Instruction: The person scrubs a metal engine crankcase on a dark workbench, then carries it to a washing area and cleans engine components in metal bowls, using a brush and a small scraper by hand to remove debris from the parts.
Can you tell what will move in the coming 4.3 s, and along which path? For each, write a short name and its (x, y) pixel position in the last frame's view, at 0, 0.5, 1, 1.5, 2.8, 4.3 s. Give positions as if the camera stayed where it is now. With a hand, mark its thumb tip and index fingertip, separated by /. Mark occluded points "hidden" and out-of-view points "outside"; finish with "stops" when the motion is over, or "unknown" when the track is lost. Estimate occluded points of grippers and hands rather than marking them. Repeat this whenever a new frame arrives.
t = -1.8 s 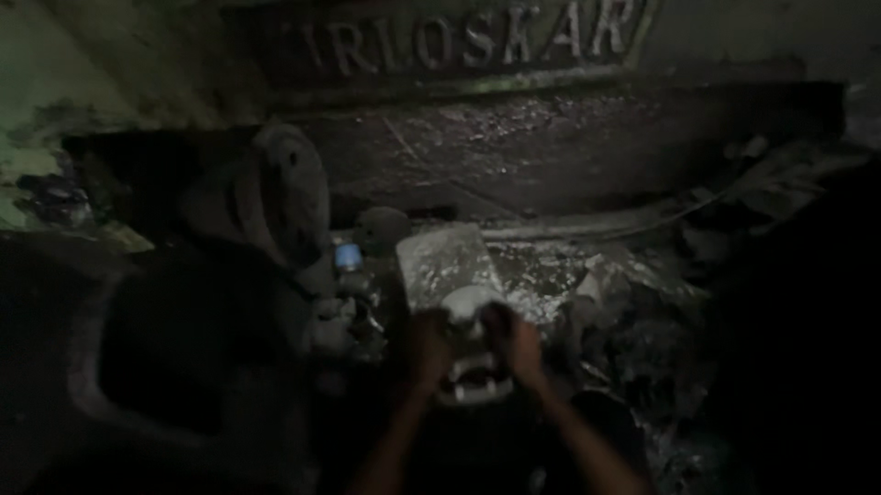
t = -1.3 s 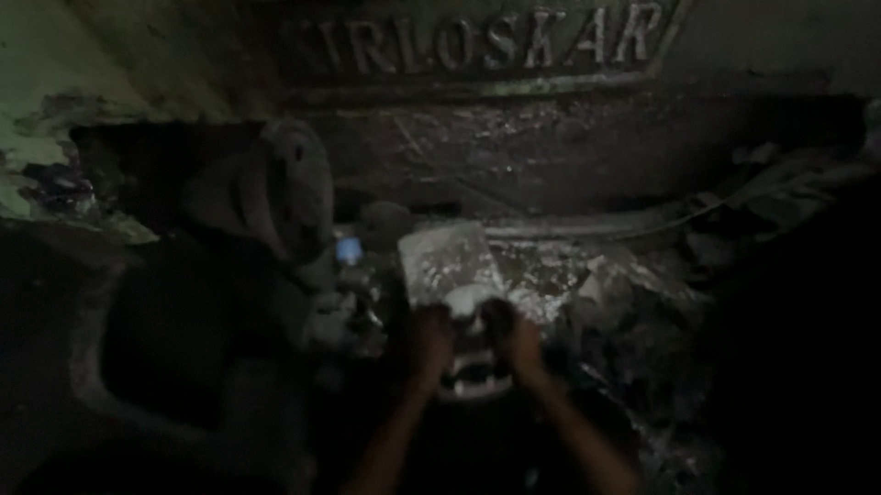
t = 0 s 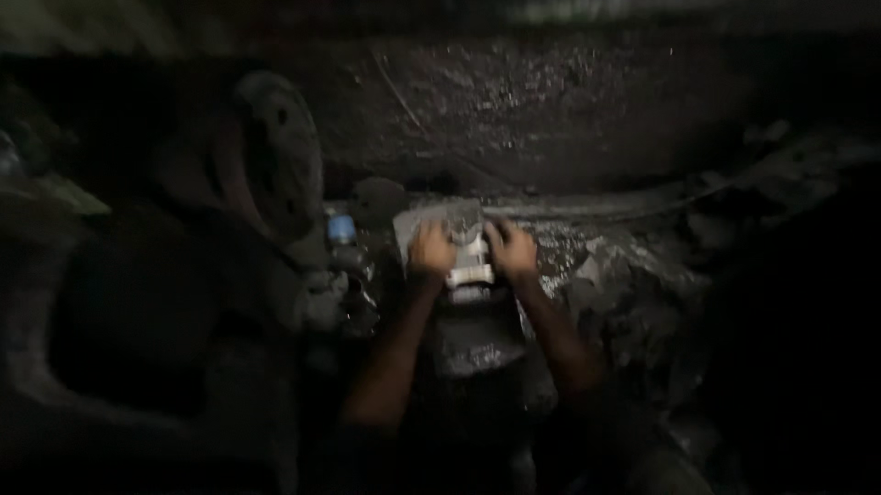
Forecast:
grey metal engine cylinder head: (471, 261) (484, 265) (490, 267) (496, 261) (480, 360) (478, 359)
left hand: (448, 246)/(441, 235) (462, 244)/(459, 231) (476, 244)/(473, 236) (479, 241)/(483, 225) (468, 333)/(478, 301) (460, 319)/(472, 299)
right hand: (486, 228)/(490, 229) (498, 233)/(503, 229) (514, 232)/(520, 229) (517, 227)/(521, 221) (490, 341)/(494, 294) (495, 315)/(489, 294)

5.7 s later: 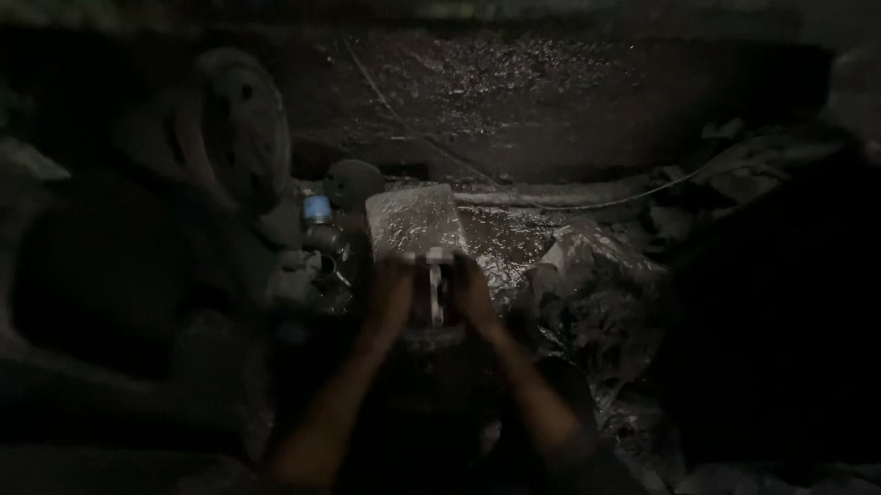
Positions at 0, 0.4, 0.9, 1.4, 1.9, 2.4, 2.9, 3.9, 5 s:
grey metal engine cylinder head: (432, 297) (431, 248) (435, 246) (436, 246) (437, 244) (454, 221) (432, 233) (422, 241) (415, 267)
left hand: (420, 270)/(429, 254) (416, 228)/(426, 205) (415, 231)/(422, 208) (420, 222)/(430, 201) (421, 222)/(415, 207) unknown
right hand: (436, 273)/(448, 240) (443, 213)/(441, 197) (447, 208)/(444, 200) (455, 218)/(455, 199) (457, 223)/(443, 214) (456, 218)/(450, 204) (447, 224)/(446, 205) (441, 220)/(443, 206) (430, 245)/(433, 231)

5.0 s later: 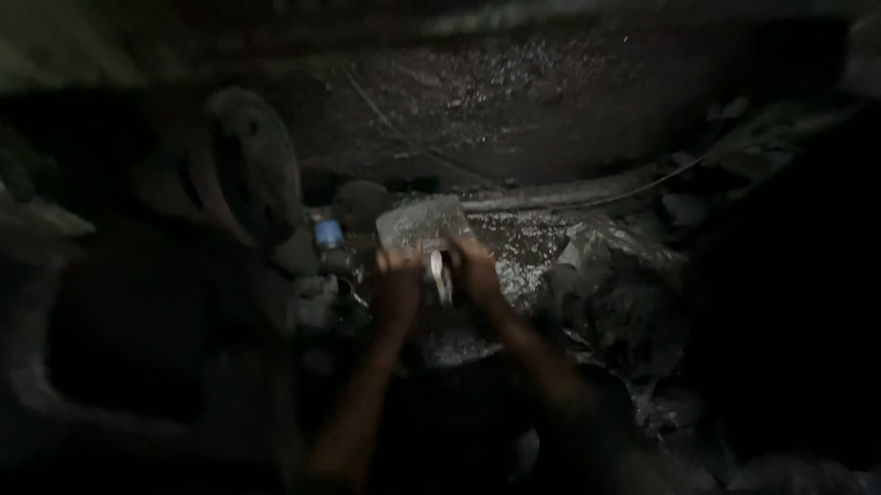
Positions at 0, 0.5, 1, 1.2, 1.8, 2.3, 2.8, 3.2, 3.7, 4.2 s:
grey metal engine cylinder head: (438, 281) (435, 277) (434, 275) (459, 350) (455, 308) (457, 314) (459, 317) (456, 353) stops
left hand: (422, 263)/(419, 244) (417, 266)/(416, 265) (414, 268)/(418, 243) (434, 320)/(442, 293) (429, 280)/(437, 258) (430, 287)/(438, 262) (433, 293)/(444, 266) (433, 303)/(433, 286) (435, 317)/(443, 292) (434, 316)/(437, 299)
right hand: (450, 258)/(451, 243) (445, 250)/(442, 233) (449, 250)/(446, 236) (470, 308)/(471, 288) (467, 270)/(461, 261) (468, 280)/(472, 260) (473, 286)/(474, 265) (469, 306)/(474, 292) stops

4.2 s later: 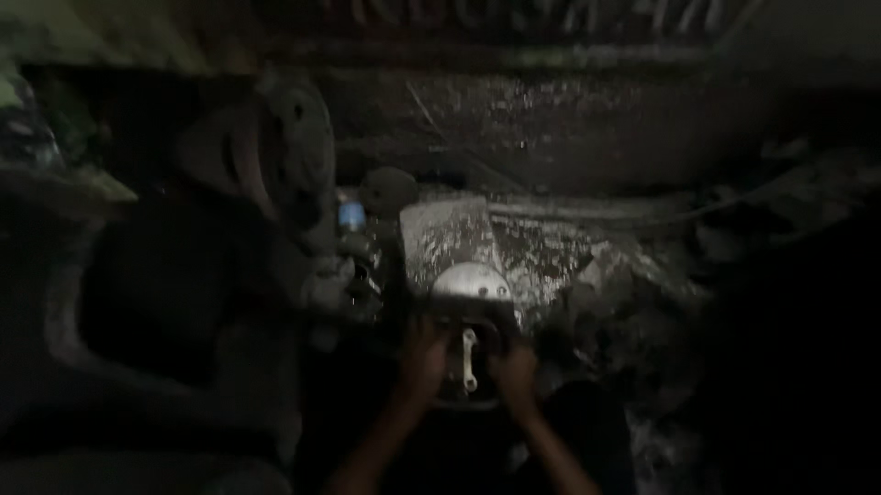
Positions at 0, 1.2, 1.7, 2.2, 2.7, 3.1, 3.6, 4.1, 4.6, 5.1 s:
grey metal engine cylinder head: (467, 360) (460, 259) (460, 256) (468, 259) (463, 295) (470, 352) (463, 356) (464, 353) (457, 350) (463, 344)
left hand: (447, 316)/(452, 300) (438, 250)/(456, 228) (442, 250)/(453, 224) (449, 247)/(457, 221) (455, 291)/(447, 251) (456, 317)/(460, 289) (449, 330)/(454, 294) (452, 320)/(457, 288) (443, 317)/(449, 284) (450, 310)/(457, 288)
right hand: (487, 315)/(490, 301) (484, 248)/(486, 236) (483, 243)/(486, 233) (492, 235)/(502, 217) (477, 278)/(483, 244) (487, 332)/(497, 297) (480, 327)/(486, 296) (479, 327)/(484, 295) (477, 321)/(478, 292) (481, 317)/(483, 289)

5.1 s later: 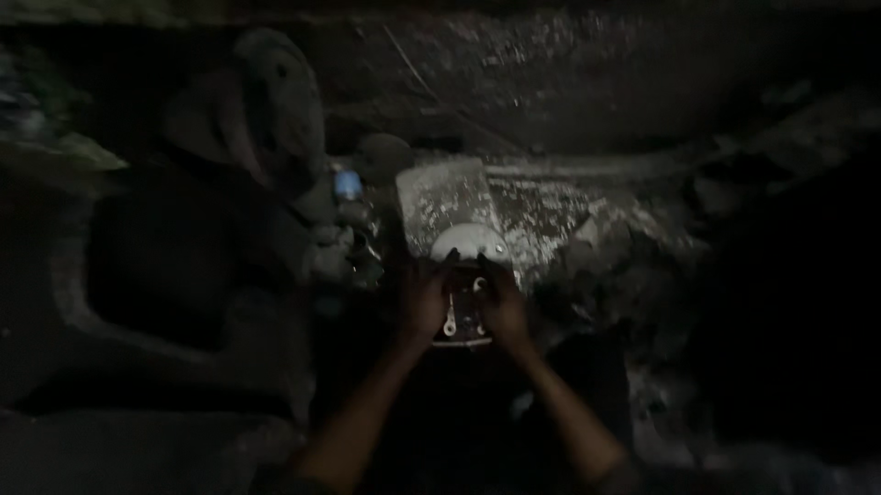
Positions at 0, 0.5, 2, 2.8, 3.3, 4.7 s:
grey metal engine cylinder head: (464, 304) (460, 313) (458, 313) (456, 215) (465, 212) (472, 270)
left hand: (450, 272)/(456, 250) (443, 275)/(447, 252) (435, 282)/(441, 265) (438, 194)/(442, 175) (446, 199)/(448, 179) (450, 238)/(455, 218)
right hand: (481, 278)/(482, 250) (476, 286)/(480, 254) (474, 279)/(476, 255) (474, 203)/(474, 179) (477, 209)/(477, 181) (484, 242)/(487, 216)

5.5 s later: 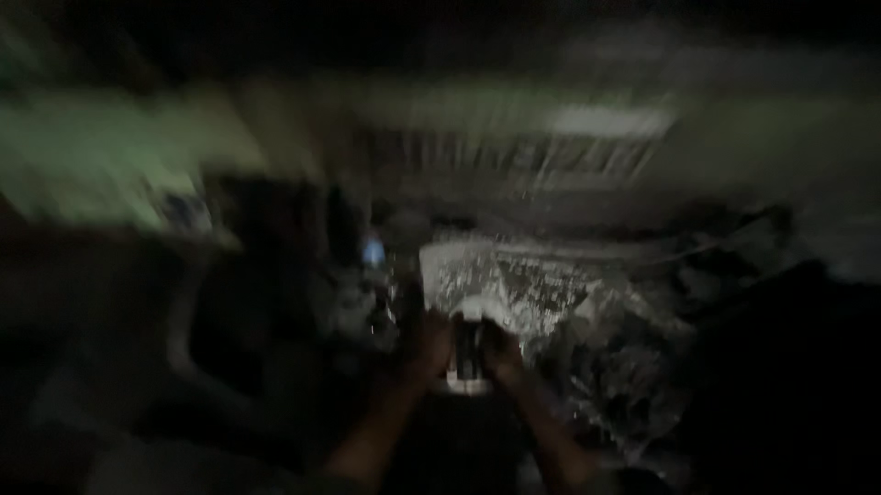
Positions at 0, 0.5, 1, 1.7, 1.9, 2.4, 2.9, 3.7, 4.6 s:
grey metal engine cylinder head: (467, 352) outside hidden outside outside outside outside outside outside
cleaning brush with dark handle: hidden (260, 22) (260, 22) (327, 87) (359, 114) hidden hidden outside hidden
left hand: (457, 322)/(466, 297) (500, 480)/(500, 472) unknown
right hand: (461, 323)/(462, 296) (549, 440)/(542, 472) outside (341, 91)/outside (347, 96)/(316, 63) unknown

